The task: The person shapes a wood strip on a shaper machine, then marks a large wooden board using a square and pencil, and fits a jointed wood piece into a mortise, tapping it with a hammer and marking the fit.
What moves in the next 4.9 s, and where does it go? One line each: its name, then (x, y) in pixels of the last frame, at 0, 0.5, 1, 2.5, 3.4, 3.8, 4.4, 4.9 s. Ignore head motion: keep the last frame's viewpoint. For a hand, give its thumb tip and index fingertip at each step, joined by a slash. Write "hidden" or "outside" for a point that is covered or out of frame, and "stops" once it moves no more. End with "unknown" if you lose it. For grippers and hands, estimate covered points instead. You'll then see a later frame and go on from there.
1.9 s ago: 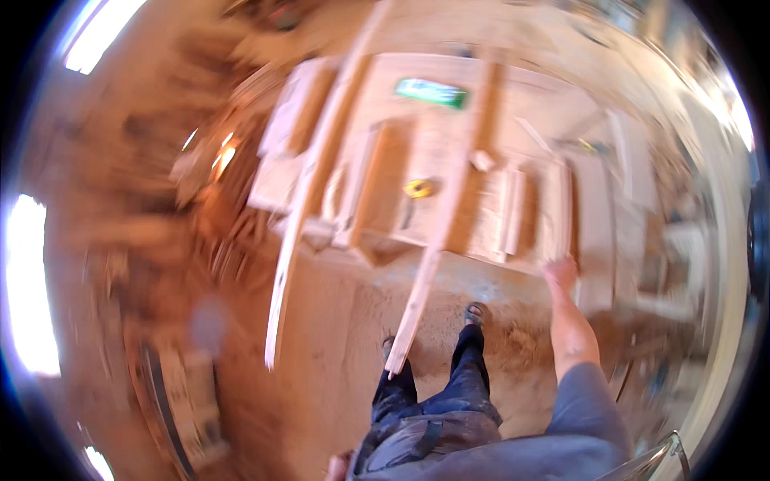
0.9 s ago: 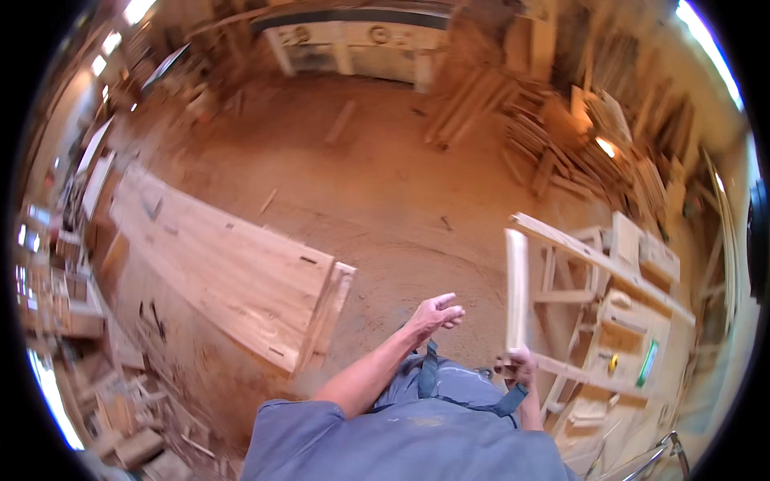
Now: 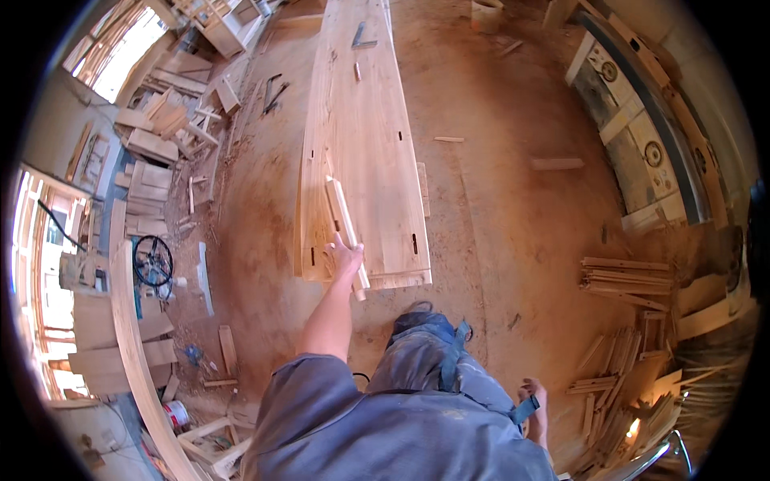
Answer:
grooved wood piece with tenons: (345, 234) (350, 220) (329, 384) (224, 319) (206, 190) (217, 111) (226, 87) (233, 96)
left hand: (358, 249)/(331, 236) (365, 257)/(342, 243) (348, 396)/(345, 400) (231, 325)/(234, 331) (204, 194)/(205, 201) (215, 114)/(214, 120) (220, 90)/(219, 93) (221, 97)/(220, 100)
right hand: (521, 390)/(524, 381) (540, 351)/(541, 346) (508, 307)/(508, 301) (323, 242)/(336, 241) (309, 172)/(309, 173) (206, 93)/(206, 94) (255, 74)/(257, 75) (266, 91)/(268, 92)

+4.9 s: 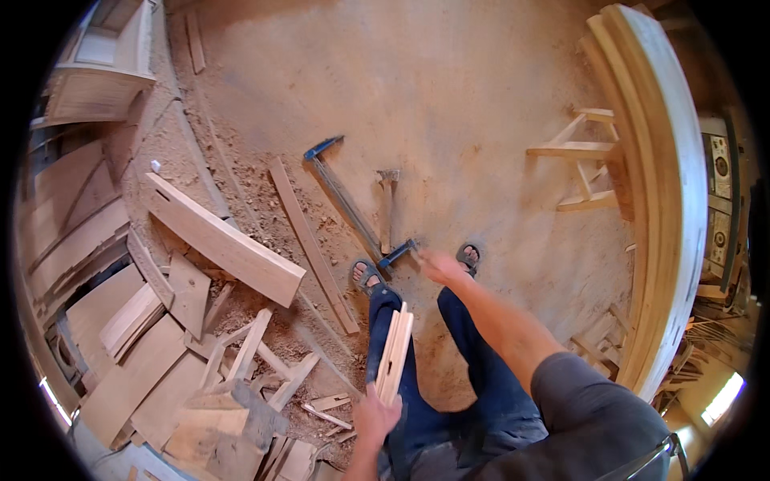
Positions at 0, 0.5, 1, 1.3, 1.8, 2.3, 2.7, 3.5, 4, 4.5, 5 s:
grooved wood piece with tenons: (393, 355) (367, 364) (386, 343) (463, 331) (655, 72) hidden hidden hidden hidden (736, 182) (737, 182)
hatchet-style hammer with wooden handle: (387, 204) (397, 201) (444, 235) (539, 310) (653, 290) (674, 133) (654, 106) (614, 21) (628, 11) outside (707, 71)
left hand: (397, 400)/(373, 389) (387, 400)/(359, 393) (399, 366)/(376, 354) (484, 311)/(458, 288) (694, 121)/(616, 66) unknown
right hand: (420, 261)/(418, 256) (392, 225)/(391, 218) (440, 241)/(443, 228) (527, 311)/(523, 315) (645, 305)/(644, 289) (674, 128)/(668, 129) (651, 113)/(651, 114) (606, 27)/(605, 23) (632, 16)/(630, 12) (633, 2)/outside unknown

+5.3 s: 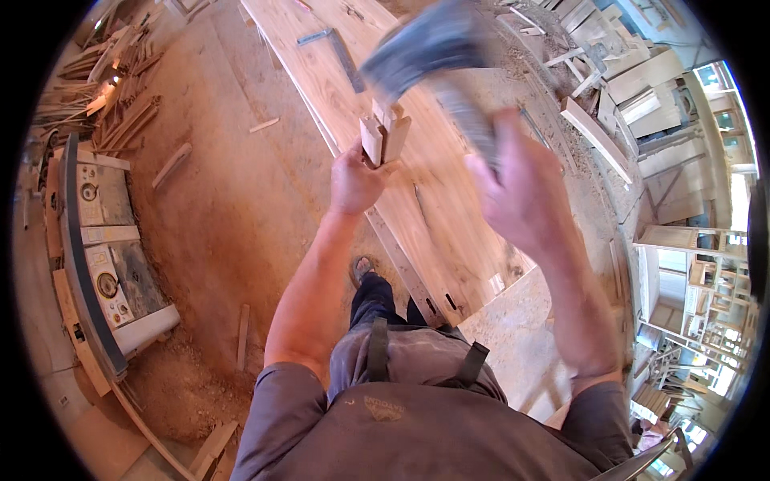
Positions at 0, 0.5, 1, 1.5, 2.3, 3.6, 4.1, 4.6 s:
grooved wood piece with tenons: (384, 136) (388, 133) (383, 135) (382, 138) (383, 145) (382, 166) (381, 150) (381, 150)
hatchet-style hammer with wooden handle: (457, 96) (620, 133) (576, 85) (561, 96) (427, 105) (479, 252) (482, 243) (482, 243)
left hand: (397, 162)/(383, 145) (413, 150)/(404, 135) (408, 150)/(399, 138) (405, 155)/(398, 140) (404, 159)/(396, 146) (415, 179)/(419, 142) (293, 202)/(290, 192) (301, 36)/(313, 21)
right hand: (472, 163)/(487, 134) (619, 51)/(619, 46) (503, 113)/(523, 82) (493, 120)/(512, 79) (468, 178)/(476, 150) (462, 211)/(467, 199) (432, 160)/(428, 153) (464, 206)/(469, 199)

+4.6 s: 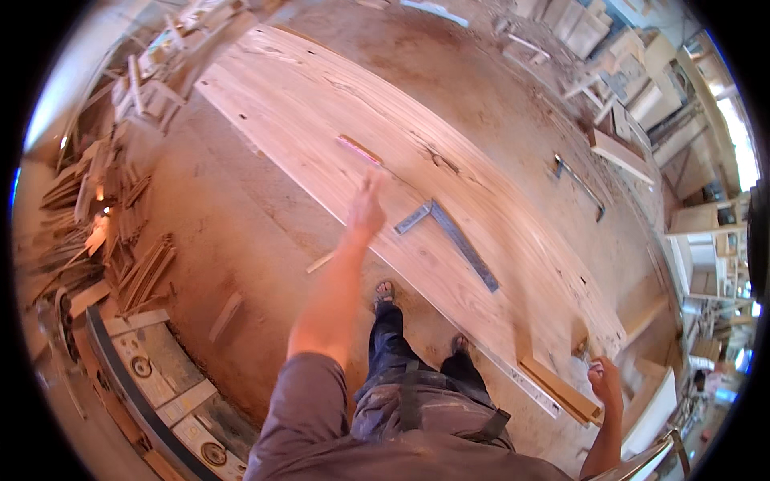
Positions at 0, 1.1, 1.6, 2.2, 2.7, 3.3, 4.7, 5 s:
grooved wood piece with tenons: (558, 391) (558, 391) (558, 391) (560, 396) (558, 396) (558, 396) (554, 408) (554, 408)
red carpenter's pencil: (360, 150) (483, 407) (515, 385) (511, 363) (502, 355) (500, 353) (492, 357) (491, 349)
left hand: (372, 202)/(380, 176) (491, 404)/(493, 393) (587, 406)/(598, 384) (595, 406)/(610, 402) (594, 407)/(608, 393) (596, 408)/(605, 400) (484, 253)/(492, 240) (482, 249)/(495, 236)
right hand: (592, 373)/(593, 364) (494, 427)/(491, 418) (533, 403)/(535, 399) (531, 389)/(532, 387) (535, 380)/(532, 376) (538, 379)/(536, 374) (501, 349)/(503, 358) (510, 342)/(509, 351)

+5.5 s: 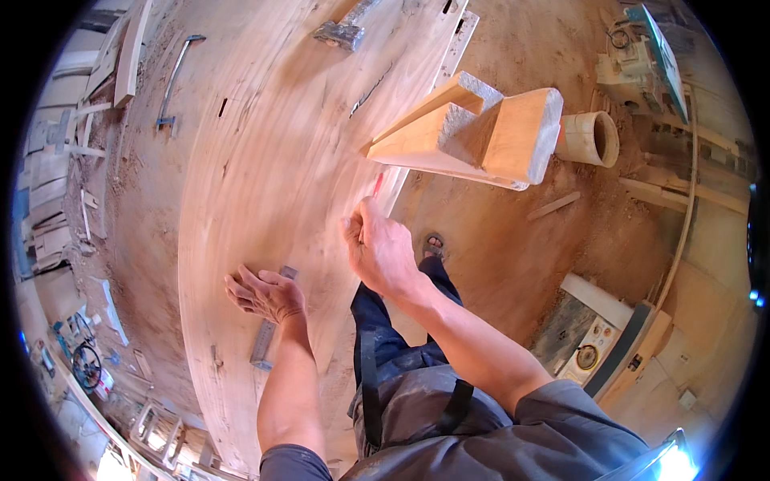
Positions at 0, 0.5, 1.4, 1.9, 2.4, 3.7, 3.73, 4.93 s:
red carpenter's pencil: (378, 186) (381, 176) (379, 211) (405, 202) (384, 191) (382, 185) (383, 184) (384, 174)
right hand: (346, 222)/(361, 222) (344, 196)/(359, 199) (357, 230)/(365, 242) (391, 231)/(410, 198) (383, 232)/(394, 197) (358, 225)/(382, 196) (359, 223)/(382, 194) (353, 208)/(386, 182)

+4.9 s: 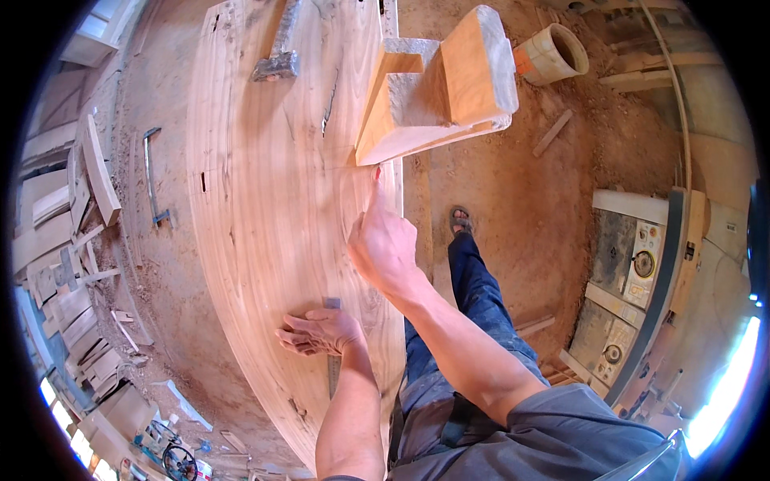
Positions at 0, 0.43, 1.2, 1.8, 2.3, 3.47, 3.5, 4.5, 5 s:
grooved wood piece with tenons: (431, 99) (431, 99) (431, 99) (431, 99) (431, 99) (431, 99) (431, 99) (338, 80) (353, 103)
red carpenter's pencil: (378, 174) (377, 171) (377, 169) (453, 246) (438, 85) (361, 113) (361, 110) (467, 33) (452, 16)
left hand: (307, 313)/(284, 320) (308, 313)/(284, 320) (307, 313)/(284, 319) (309, 314)/(286, 318) (294, 260)/(277, 274) (296, 265)/(279, 285) (296, 264)/(279, 285) (295, 251)/(279, 269) (352, 119)/(370, 100)
right hand: (364, 218)/(384, 180) (365, 218)/(383, 180) (362, 216)/(383, 177) (448, 258)/(443, 242) (442, 76)/(438, 82) (364, 121)/(365, 117) (364, 121)/(365, 117) (462, 199)/(399, 118) (427, 119)/(403, 92)

